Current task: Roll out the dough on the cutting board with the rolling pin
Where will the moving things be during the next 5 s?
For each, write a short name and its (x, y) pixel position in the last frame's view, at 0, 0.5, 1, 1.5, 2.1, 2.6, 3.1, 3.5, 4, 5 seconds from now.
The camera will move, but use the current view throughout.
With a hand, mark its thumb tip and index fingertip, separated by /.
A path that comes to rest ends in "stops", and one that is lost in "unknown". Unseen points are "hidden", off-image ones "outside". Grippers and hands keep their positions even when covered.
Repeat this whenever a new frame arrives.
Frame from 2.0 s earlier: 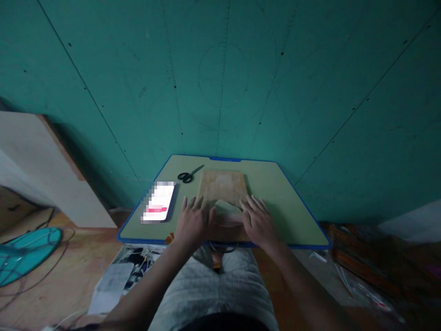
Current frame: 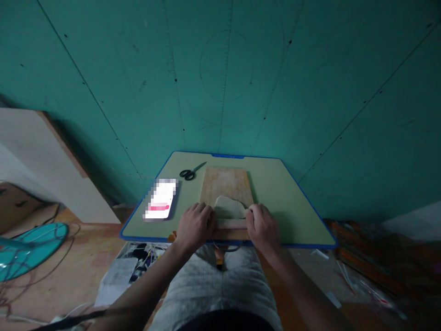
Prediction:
wooden rolling pin: (227, 223) (231, 215) (230, 211) (233, 218) (233, 213) (212, 197) (228, 210) (225, 209) (221, 202) (221, 204)
left hand: (212, 212)/(210, 216) (212, 201)/(207, 207) (217, 205)/(212, 207) (223, 216)/(218, 206) (209, 221)/(211, 215) (199, 211)/(195, 216) (219, 212)/(207, 213) (212, 203)/(205, 208) (208, 188)/(201, 194) (206, 190)/(200, 197)
right hand: (248, 209)/(246, 214) (242, 192)/(244, 200) (242, 193)/(238, 186) (247, 205)/(241, 194) (261, 186)/(250, 185) (233, 205)/(227, 202) (249, 199)/(244, 202) (243, 199)/(242, 203) (237, 190)/(236, 194) (238, 196)/(238, 202)

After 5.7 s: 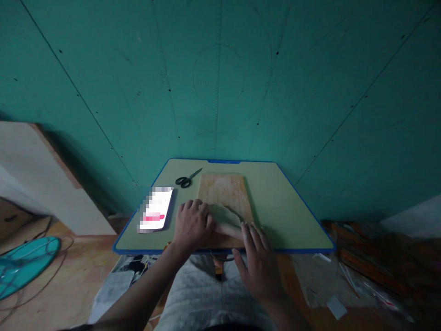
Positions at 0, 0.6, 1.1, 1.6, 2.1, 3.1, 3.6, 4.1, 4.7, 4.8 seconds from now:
wooden rolling pin: (224, 229) (233, 214) (234, 212) (222, 227) (219, 232) (213, 232) (219, 215) (216, 222) (217, 229) (219, 225)
left hand: (211, 214)/(208, 213) (232, 189)/(225, 190) (229, 190)/(225, 185) (203, 239)/(210, 218) (212, 277)/(230, 258) (202, 255)/(211, 228) (204, 205)/(205, 199) unknown
right hand: (235, 249)/(241, 222) (243, 219)/(245, 203) (244, 215)/(247, 202) (235, 215)/(234, 206) (203, 196)/(205, 197) (214, 202)/(213, 196) (231, 206)/(229, 199) (226, 212)/(227, 199) (228, 224)/(229, 209) (230, 215)/(232, 205)

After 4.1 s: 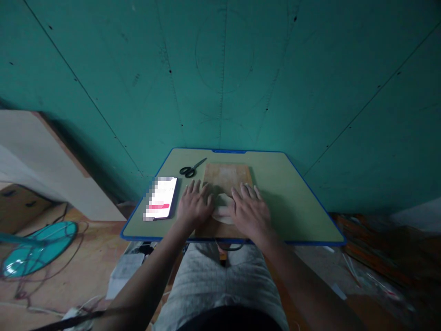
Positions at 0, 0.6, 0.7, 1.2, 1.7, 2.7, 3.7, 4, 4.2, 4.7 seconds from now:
wooden rolling pin: (220, 211) (222, 219) (223, 215) (227, 200) (226, 198) (224, 216) (227, 198) (226, 197) (226, 199) (225, 202)
right hand: (231, 202)/(232, 190) (232, 214)/(234, 199) (235, 205)/(237, 195) (239, 183)/(240, 188) (238, 182)/(240, 187) (243, 207)/(244, 210) (238, 183)/(240, 187) (238, 181)/(239, 185) (236, 183)/(239, 188) (236, 192)/(238, 198)

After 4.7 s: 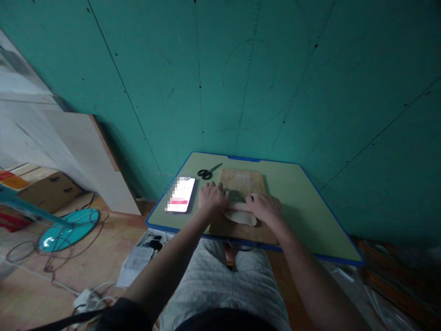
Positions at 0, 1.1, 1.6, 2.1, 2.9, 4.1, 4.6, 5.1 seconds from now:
wooden rolling pin: (238, 206) (238, 201) (237, 200) (236, 207) (237, 216) (250, 215) (248, 213) (244, 220)
left hand: (227, 191)/(220, 190) (229, 185)/(223, 184) (228, 183)/(222, 177) unknown
right hand: (249, 197)/(251, 204) (251, 189)/(252, 191) (250, 187)/(251, 190) (247, 202)/(250, 200) (248, 225)/(247, 216) (271, 212)/(267, 207) (271, 205)/(267, 208) (264, 217)/(259, 222)

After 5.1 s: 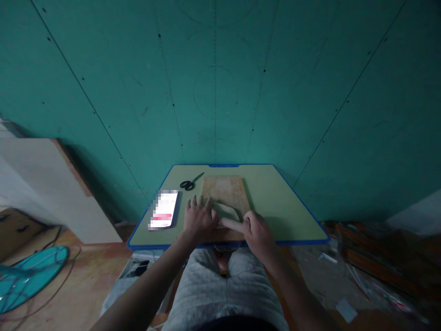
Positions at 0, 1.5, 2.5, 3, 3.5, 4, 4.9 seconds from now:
wooden rolling pin: (229, 223) (231, 210) (234, 224) (241, 216) (229, 216) (217, 219) (213, 220)
left hand: (214, 210)/(211, 199) (222, 194)/(216, 189) (228, 204)/(229, 196) (239, 194)/(238, 190) unknown
right hand: (246, 218)/(243, 223) (247, 200)/(246, 200) (239, 234)/(240, 216) (253, 215)/(251, 209) (231, 238)/(230, 209) (210, 264)/(193, 243) (227, 243)/(213, 223)

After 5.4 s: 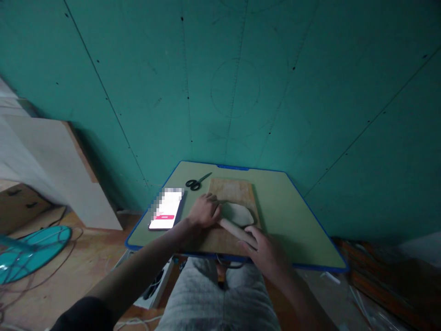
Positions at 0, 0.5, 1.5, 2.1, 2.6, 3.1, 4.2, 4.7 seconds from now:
wooden rolling pin: (232, 228) (238, 217) (236, 223) (231, 224) (205, 206) (229, 222) (234, 205) (235, 206)
left hand: (222, 205)/(218, 211) (226, 200)/(220, 203) (227, 214)/(222, 215) (207, 233)/(210, 230) (193, 220)/(191, 228) (217, 212)/(207, 221) (226, 189)/(219, 187) (223, 193)/(217, 197)
right hand: (242, 240)/(242, 235) (253, 206)/(255, 213) (254, 216)/(250, 203) (266, 202)/(261, 197) (247, 226)/(244, 219) (254, 213)/(250, 216) (252, 197)/(250, 196) (250, 199)/(250, 194)

